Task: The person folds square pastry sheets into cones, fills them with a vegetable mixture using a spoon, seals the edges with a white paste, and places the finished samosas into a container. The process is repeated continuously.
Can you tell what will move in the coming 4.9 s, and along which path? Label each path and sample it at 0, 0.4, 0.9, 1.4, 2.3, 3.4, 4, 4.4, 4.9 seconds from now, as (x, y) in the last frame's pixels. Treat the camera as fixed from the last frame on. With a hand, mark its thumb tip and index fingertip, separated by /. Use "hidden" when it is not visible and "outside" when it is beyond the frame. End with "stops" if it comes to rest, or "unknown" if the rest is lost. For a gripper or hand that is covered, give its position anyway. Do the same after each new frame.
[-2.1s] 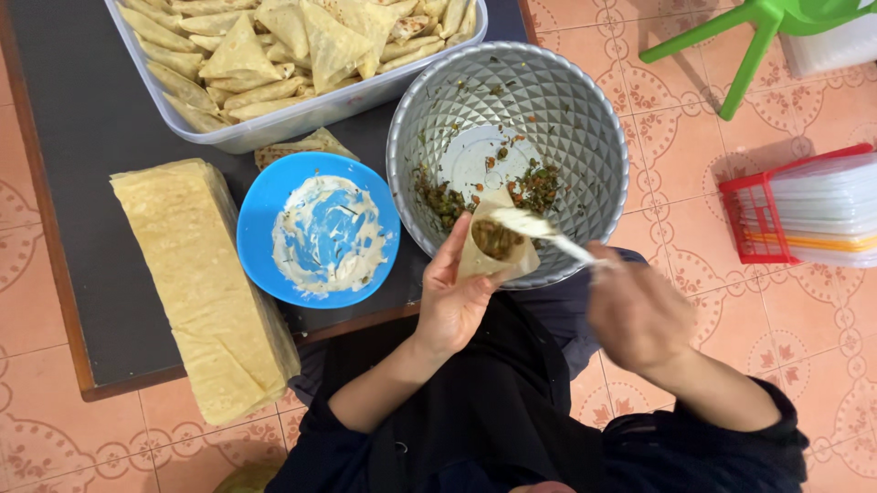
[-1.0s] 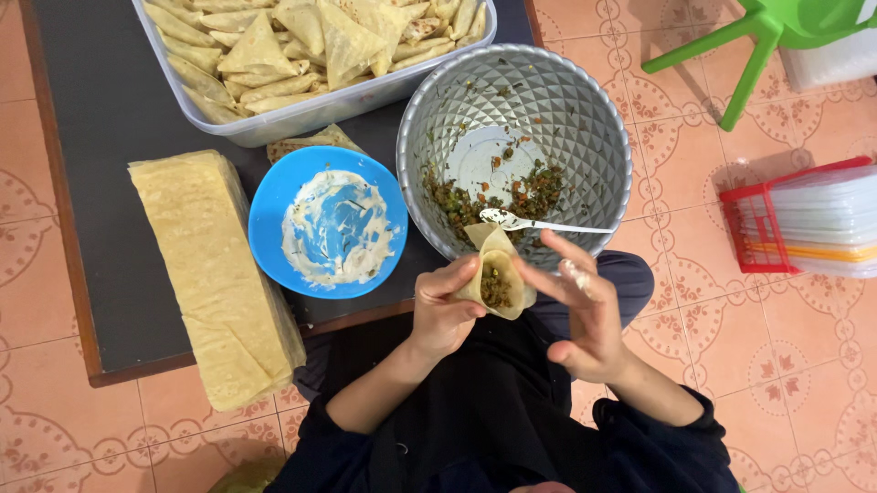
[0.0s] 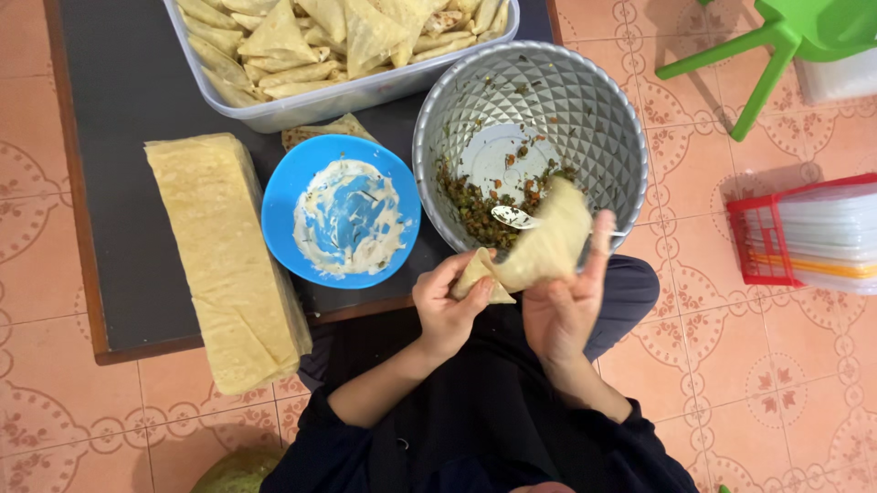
samosa pastry wrapper: (518, 260) (480, 315) (485, 318) (447, 306) (315, 323) (310, 322) (305, 321) (341, 313) (393, 311)
left hand: (491, 276)/(486, 250) (486, 292)/(490, 238) (492, 314)/(485, 235) (381, 309)/(385, 278) (316, 341)/(320, 331) (299, 338)/(310, 318) (296, 337)/(307, 319) (327, 320)/(341, 305) (374, 327)/(387, 306)
right hand: (543, 288)/(602, 219) (512, 322)/(487, 308) (507, 271)/(541, 232) (455, 312)/(476, 270) (395, 272)/(372, 257) (351, 253)/(324, 168) (376, 288)/(353, 263) (393, 289)/(378, 300) (416, 250)/(396, 230)

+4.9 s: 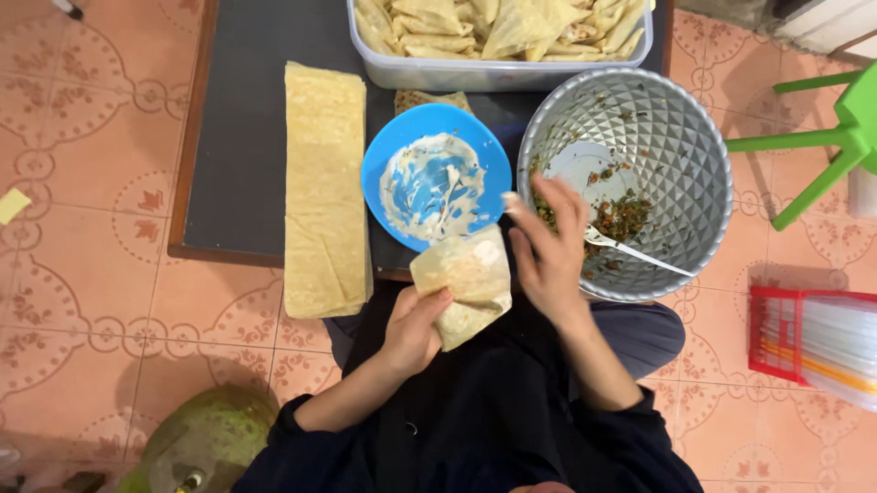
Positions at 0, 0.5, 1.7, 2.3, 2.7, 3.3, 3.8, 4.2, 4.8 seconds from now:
samosa pastry wrapper: (466, 285) (501, 307) (507, 282) (481, 298) (470, 289) (368, 266) (424, 282) (438, 285) (462, 296)
left hand: (444, 294)/(460, 279) (480, 319)/(515, 280) (501, 293)/(501, 270) (478, 309)/(483, 266) (466, 293)/(472, 257) (374, 278)/(348, 221) (423, 298)/(425, 252) (442, 294)/(441, 250) (460, 287)/(418, 215)
right hand: (517, 231)/(513, 204) (508, 306)/(555, 244) (543, 293)/(588, 264) (507, 287)/(503, 285) (527, 298)/(500, 290) (448, 243)/(431, 225) (463, 259)/(441, 261) (462, 273)/(475, 244) (476, 287)/(480, 219)

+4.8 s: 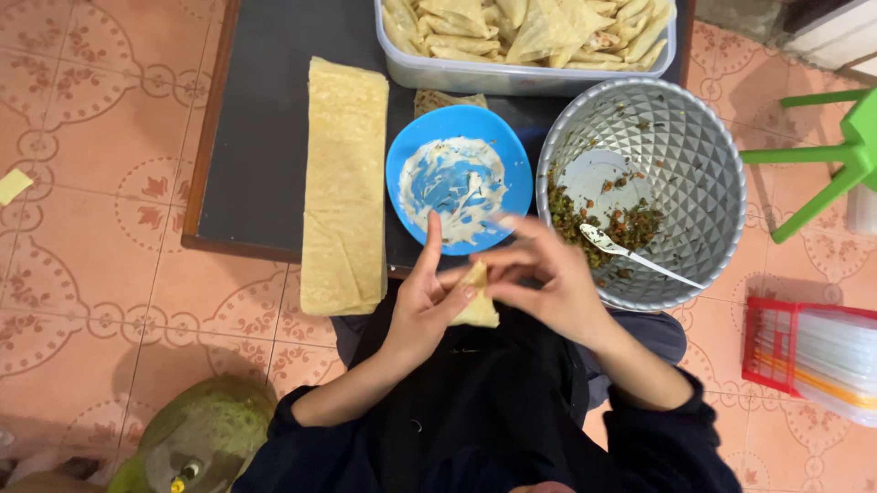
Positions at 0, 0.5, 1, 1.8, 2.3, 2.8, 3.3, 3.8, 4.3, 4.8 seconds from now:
samosa pastry wrapper: (474, 299) outside hidden hidden hidden hidden hidden hidden hidden hidden
samosa pastry wrapper: (344, 188) (344, 188) (344, 188) (300, 226) (516, 96) (490, 304) (553, 320) (550, 316) (560, 305) (558, 288)
left hand: (471, 289)/(430, 216) (346, 275)/(328, 233) (336, 319)/(299, 268) (343, 302)/(281, 258) (317, 171)/(226, 98) (487, 314)/(497, 295) (513, 322)/(524, 294) (525, 301)/(538, 264) (535, 292)/(551, 253) (539, 262)/(561, 252)
right hand: (489, 289)/(496, 221) (574, 29)/(576, 17) (433, 194)/(406, 174) (434, 243)/(443, 222) (514, 294)/(533, 264) (538, 284)/(554, 231) (597, 288)/(638, 246) (561, 313)/(576, 278) (564, 298)/(600, 260) (580, 276)/(634, 255)

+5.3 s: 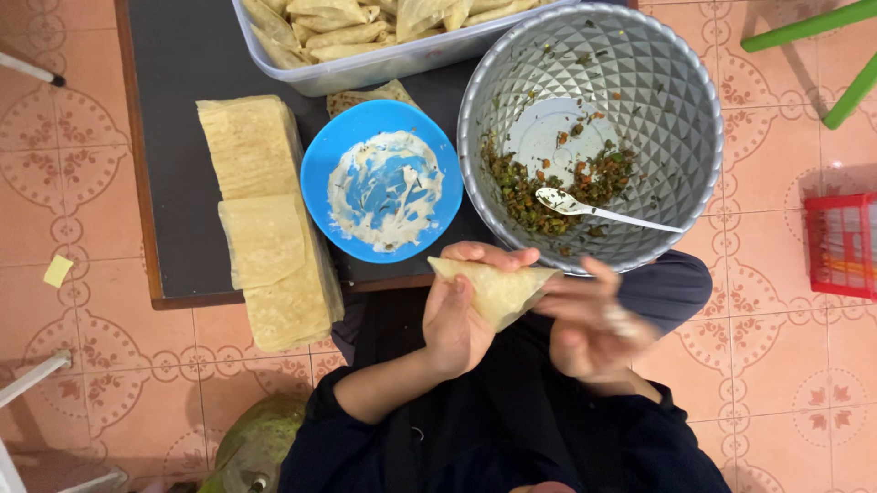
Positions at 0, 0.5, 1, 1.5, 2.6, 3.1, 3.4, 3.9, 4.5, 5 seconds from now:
white plastic spoon: (602, 214) (602, 214) (609, 212) (619, 218) (656, 202) (621, 209) stops
samosa pastry wrapper: (496, 289) (530, 334) (474, 249) (458, 225) (553, 223) (568, 257) (560, 257) (554, 261) (537, 251) (527, 314)
left hand: (461, 277)/(480, 253) (499, 354)/(526, 307) (443, 295)/(439, 234) (440, 269)/(423, 212) (540, 263)/(526, 202) (548, 308)/(550, 249) (540, 300)/(539, 247) (535, 300)/(531, 252) (527, 267)/(532, 244) (515, 267)/(536, 229)
right hand: (543, 293)/(595, 239) (561, 317)/(579, 273) (621, 212)/(633, 177) (637, 216)/(645, 185) (687, 225)/(703, 215) (613, 334)/(671, 269) (605, 342)/(684, 276) (589, 369)/(648, 269) (560, 326)/(635, 243) (533, 343)/(518, 305)

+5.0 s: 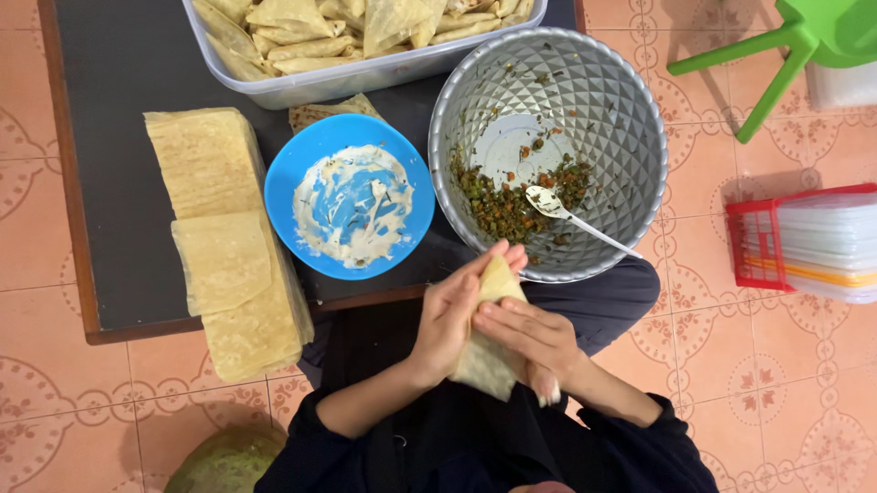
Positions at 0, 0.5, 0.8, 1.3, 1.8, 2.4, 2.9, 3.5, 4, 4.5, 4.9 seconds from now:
samosa pastry wrapper: (493, 323) (470, 312) (456, 336) (411, 340) (278, 301) (301, 291) (367, 291) (404, 301) (422, 306) (431, 323) (402, 286)
left hand: (480, 278)/(498, 241) (480, 306)/(463, 227) (467, 320)/(452, 228) (399, 301)/(435, 306) (269, 312)/(277, 305) (297, 304)/(307, 301) (359, 312)/(373, 314) (388, 316)/(393, 276) (399, 347)/(418, 302) (400, 292)/(420, 322) (411, 301)/(396, 253)
right hand: (500, 351)/(484, 315) (515, 255)/(545, 209) (465, 330)/(490, 268) (435, 359)/(410, 331) (392, 238)/(382, 211) (366, 298)/(358, 263) (432, 278)/(395, 294) (460, 303)/(467, 235) (466, 319)/(466, 252) (454, 311)/(473, 269) (450, 308)/(460, 236)

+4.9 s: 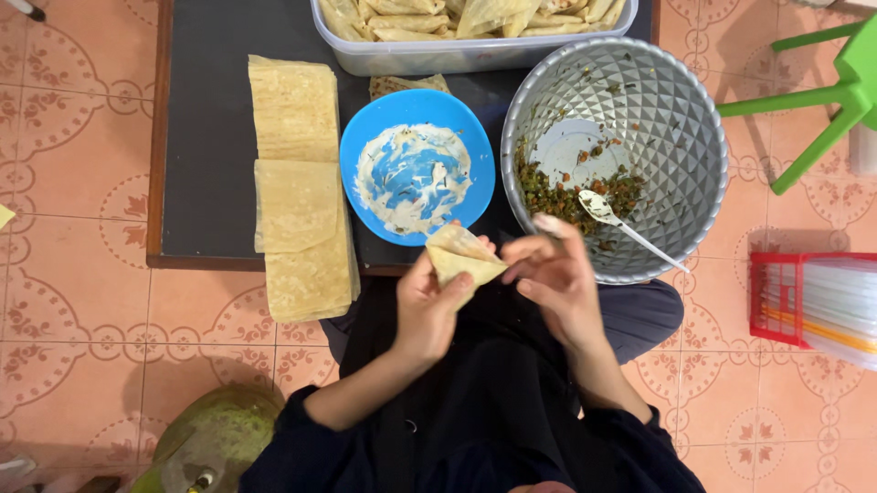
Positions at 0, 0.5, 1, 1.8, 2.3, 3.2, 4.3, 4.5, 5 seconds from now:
samosa pastry wrapper: (463, 260) (474, 290) (485, 297) (473, 299) (441, 322) hidden hidden hidden hidden
samosa pastry wrapper: (299, 220) (299, 220) (299, 220) (299, 220) (299, 220) (300, 221) (522, 301) (540, 283) (527, 301)
left hand: (472, 275)/(460, 227) (473, 307)/(482, 265) (483, 302)/(493, 267) (472, 287)/(452, 226) (449, 305)/(417, 212) (277, 250)/(245, 228) (495, 302)/(502, 278) (509, 290)/(516, 262) (507, 271)/(515, 231)
right hand: (513, 286)/(535, 218) (513, 280)/(483, 274) (528, 298)/(543, 260) (493, 279)/(510, 217) (452, 308)/(440, 247) (344, 193)/(311, 167) (574, 266)/(609, 215) (551, 296)/(560, 217) (554, 302)/(569, 233)

